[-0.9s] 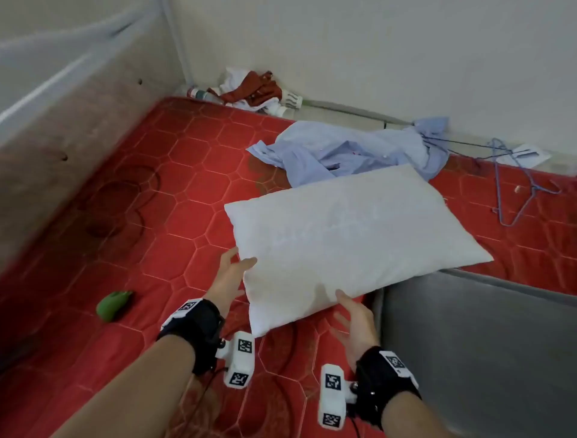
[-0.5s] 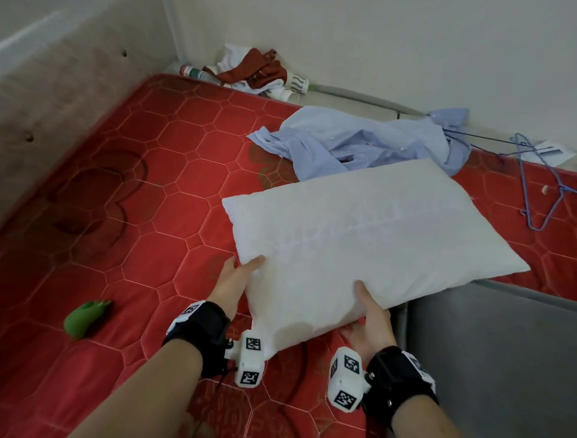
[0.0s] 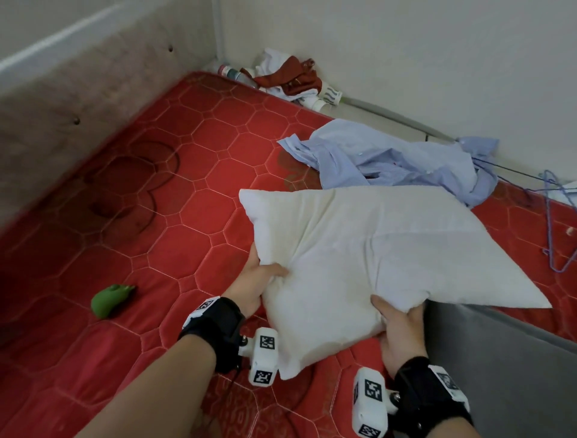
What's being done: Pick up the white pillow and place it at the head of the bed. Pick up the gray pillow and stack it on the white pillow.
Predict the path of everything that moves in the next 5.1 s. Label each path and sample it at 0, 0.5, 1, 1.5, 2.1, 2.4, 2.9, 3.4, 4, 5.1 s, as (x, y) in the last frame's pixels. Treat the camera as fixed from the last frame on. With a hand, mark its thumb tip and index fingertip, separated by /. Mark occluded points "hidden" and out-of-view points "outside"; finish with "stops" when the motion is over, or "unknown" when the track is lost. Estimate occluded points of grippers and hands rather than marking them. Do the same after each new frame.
white pillow: (370, 253) (262, 199) (110, 179) (100, 210) stops
flat gray pillow: (512, 375) (512, 375) (512, 375) (512, 375) (512, 375) (512, 375) outside outside (399, 322) (67, 203)
left hand: (287, 273)/(274, 233) (166, 271)/(141, 233) (30, 294)/outside outside (264, 298)/(228, 264) (395, 340)/(362, 296) (470, 360)/(426, 337) (467, 395)/(444, 347) (293, 315)/(270, 277) outside
right hand: (369, 300)/(392, 277) (266, 254)/(283, 221) (119, 226)/(116, 188) (150, 250)/(194, 209) (369, 346)/(400, 312) (464, 429)/(487, 415) outside outside (444, 396)/(489, 374) (129, 207)/(157, 179)

